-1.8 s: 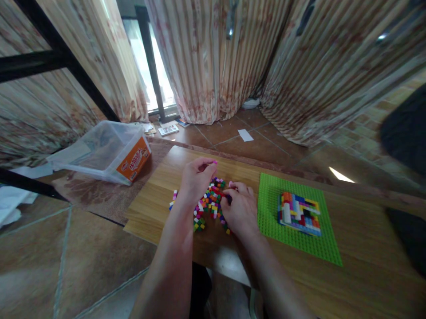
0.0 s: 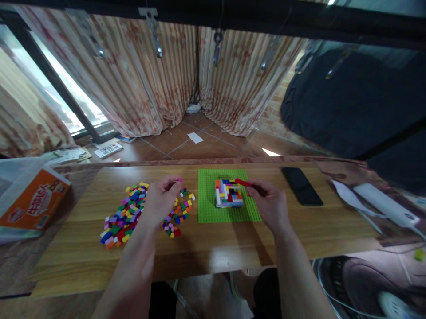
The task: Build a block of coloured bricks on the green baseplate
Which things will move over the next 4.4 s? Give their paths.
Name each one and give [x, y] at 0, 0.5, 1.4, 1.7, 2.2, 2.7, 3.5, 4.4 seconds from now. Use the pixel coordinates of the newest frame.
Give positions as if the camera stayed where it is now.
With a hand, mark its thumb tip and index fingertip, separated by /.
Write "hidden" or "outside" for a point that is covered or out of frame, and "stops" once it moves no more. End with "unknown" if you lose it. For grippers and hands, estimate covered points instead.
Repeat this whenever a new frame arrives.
small pink brick: [180, 180] hidden hidden hidden hidden [222, 199] [245, 186] [237, 191]
long red brick: [242, 183] [234, 195] stops
left hand: [185, 183]/[184, 181] [214, 195]/[218, 191] [219, 209]/[228, 195] [218, 210]/[227, 196] [221, 210]/[228, 196] [225, 203]/[224, 192] [220, 199]/[223, 194] [220, 201]/[224, 196]
right hand: [246, 187]/[243, 184] [239, 195]/[236, 194] [236, 196]/[237, 193] [239, 190]/[239, 194] [241, 188]/[241, 194] [236, 190]/[233, 188] [247, 187]/[244, 184] [241, 192]/[235, 188]

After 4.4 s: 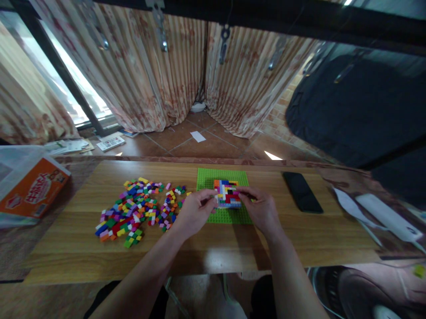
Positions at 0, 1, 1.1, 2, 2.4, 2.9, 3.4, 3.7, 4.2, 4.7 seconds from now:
left hand: [217, 202]/[222, 196] [218, 202]/[221, 196] [217, 201]/[221, 196] [172, 173]/[172, 169] [171, 174]/[172, 169] [174, 175]/[175, 171] [176, 174]/[176, 171] [178, 176]/[178, 172] [179, 176]/[179, 173] [186, 180]/[187, 177]
right hand: [240, 194]/[234, 190] [233, 191]/[237, 188] [234, 191]/[237, 188] [203, 210]/[198, 210] [185, 220]/[177, 218] [183, 214]/[177, 216] [243, 189]/[242, 187] [241, 192]/[239, 192] [236, 193]/[238, 190] [237, 192]/[239, 189]

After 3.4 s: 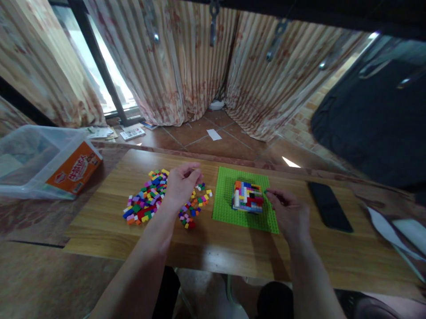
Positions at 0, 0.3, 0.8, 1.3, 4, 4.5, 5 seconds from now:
left hand: [202, 170]/[201, 167] [204, 171]/[202, 167] [204, 172]/[203, 168] [211, 177]/[210, 173] [188, 161]/[191, 188] [186, 161]/[194, 181] [167, 153]/[172, 170]
right hand: [267, 193]/[265, 191] [264, 196]/[261, 195] [259, 197]/[260, 194] [260, 195]/[261, 193] unknown

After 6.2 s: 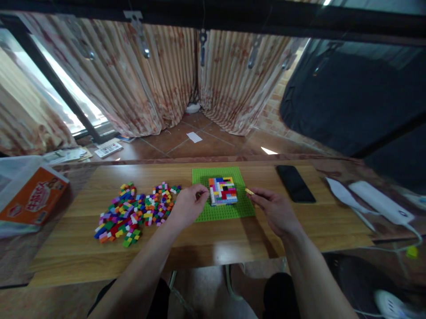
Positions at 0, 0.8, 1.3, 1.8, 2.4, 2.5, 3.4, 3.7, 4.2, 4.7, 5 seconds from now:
long yellow brick: [250, 191] [231, 193] stops
left hand: [207, 194]/[209, 198] [207, 195]/[208, 200] [209, 196]/[210, 202] [208, 197]/[214, 193] [210, 203]/[217, 194] [208, 202]/[216, 193] [166, 178]/[173, 174] [168, 178]/[175, 176] [174, 178]/[176, 176] [202, 190]/[204, 195] [203, 193]/[205, 196]
right hand: [249, 195]/[248, 191] [233, 192]/[235, 191] [231, 191]/[235, 191] [242, 184]/[240, 189] [245, 187]/[244, 187] [245, 186]/[245, 185] [184, 209]/[179, 206] [184, 207]/[181, 208] [186, 204]/[179, 202] [202, 193]/[198, 182] [203, 193]/[198, 191]

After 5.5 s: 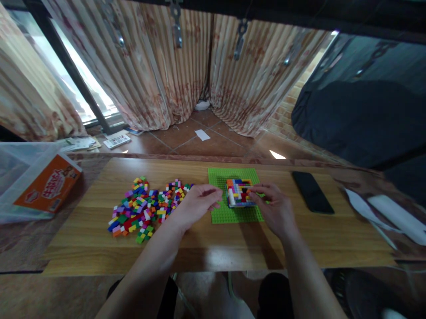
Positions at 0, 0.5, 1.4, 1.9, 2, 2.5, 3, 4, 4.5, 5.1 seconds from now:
left hand: [223, 194]/[224, 198] [224, 197]/[226, 200] [232, 206]/[235, 209] [216, 191]/[220, 186] [205, 184]/[208, 180] [190, 176]/[193, 173] [190, 177]/[194, 175] [196, 178]/[198, 176] [198, 180]/[200, 178] [199, 183]/[201, 182]
right hand: [251, 192]/[247, 191] [244, 195]/[243, 196] [241, 197]/[245, 194] [255, 187]/[254, 187] [240, 194]/[238, 193] [199, 210]/[194, 207] [195, 210]/[192, 211] [250, 195]/[246, 192] [247, 196]/[243, 197] [248, 196]/[242, 197]

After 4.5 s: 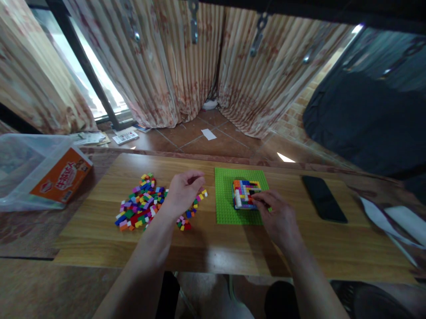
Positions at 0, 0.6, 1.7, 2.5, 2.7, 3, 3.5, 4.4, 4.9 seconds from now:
left hand: [206, 180]/[208, 177] [207, 183]/[209, 181] [205, 183]/[209, 185] [205, 184]/[209, 186] [205, 185]/[209, 186] [204, 185]/[209, 187] [204, 185]/[209, 187] [185, 172]/[189, 169] [179, 170]/[184, 167]
right hand: [256, 198]/[251, 199] [256, 198]/[249, 199] [254, 198]/[250, 200] [256, 196]/[255, 197] [256, 196]/[255, 197] [255, 196]/[255, 197] [254, 195]/[255, 197] [243, 199]/[241, 199] [195, 220]/[189, 215]

